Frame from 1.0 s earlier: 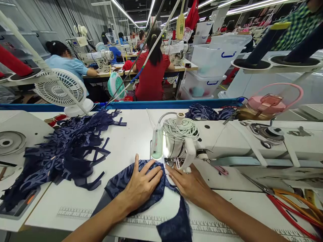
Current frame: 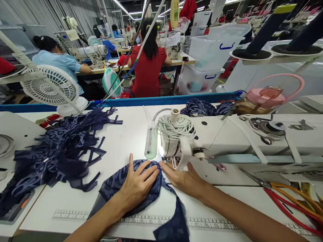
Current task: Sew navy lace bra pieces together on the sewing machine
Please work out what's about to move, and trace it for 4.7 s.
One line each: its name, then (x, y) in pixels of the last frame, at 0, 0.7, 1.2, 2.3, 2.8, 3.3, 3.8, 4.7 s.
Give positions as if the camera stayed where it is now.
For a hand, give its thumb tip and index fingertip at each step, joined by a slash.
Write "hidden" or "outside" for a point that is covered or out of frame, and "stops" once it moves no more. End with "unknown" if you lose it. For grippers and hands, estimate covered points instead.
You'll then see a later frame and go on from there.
navy lace bra: (151, 189) (155, 185) (158, 175) (160, 172) (162, 169) stops
left hand: (154, 176)/(160, 170) (156, 169)/(162, 165) (158, 181)/(162, 170) (158, 167)/(159, 167) (158, 173)/(166, 171) (157, 167)/(163, 165) (156, 170)/(165, 168) (155, 173)/(165, 172)

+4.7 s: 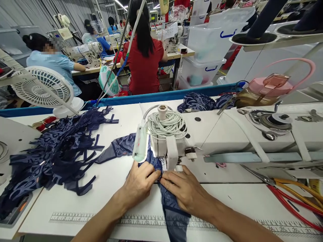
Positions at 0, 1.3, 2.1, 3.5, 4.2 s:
navy lace bra: (156, 168) (155, 168) (154, 165) (149, 158) (151, 160)
right hand: (178, 187)/(161, 181) (178, 186)/(161, 181) (179, 184)/(161, 178) (172, 186)/(158, 178) (174, 181)/(160, 177)

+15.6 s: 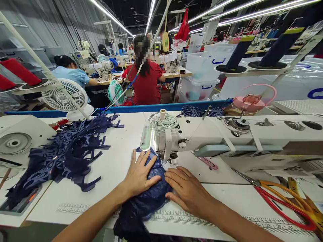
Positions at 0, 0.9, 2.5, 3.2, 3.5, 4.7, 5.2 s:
navy lace bra: (146, 194) (147, 185) hidden hidden (131, 184) (109, 180) (128, 168)
left hand: (159, 177)/(157, 159) (153, 170)/(159, 162) unknown
right hand: (167, 193)/(164, 181) (165, 186)/(162, 177) unknown

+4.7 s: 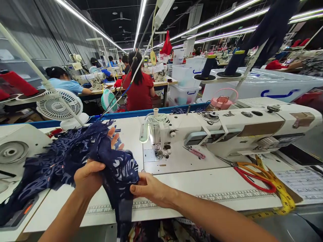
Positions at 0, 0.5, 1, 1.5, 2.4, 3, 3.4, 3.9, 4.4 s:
navy lace bra: (116, 168) (129, 163) (127, 164) (130, 159) (137, 152) (137, 149) (137, 147) (131, 152) (129, 157)
left hand: (106, 158)/(111, 135) (134, 169)/(139, 164) (146, 169)/(149, 164) (149, 163)/(153, 153) (153, 164)/(157, 159) (148, 161)/(158, 155) (149, 159)/(157, 154) (140, 166)/(149, 158) (125, 156)/(125, 161)
right hand: (132, 186)/(129, 183) (149, 175)/(150, 165) (158, 157)/(153, 155) (162, 179)/(157, 176) (160, 175)/(156, 169) (162, 172)/(157, 167) (162, 172)/(157, 167) (164, 171)/(160, 171) (164, 172)/(160, 173)

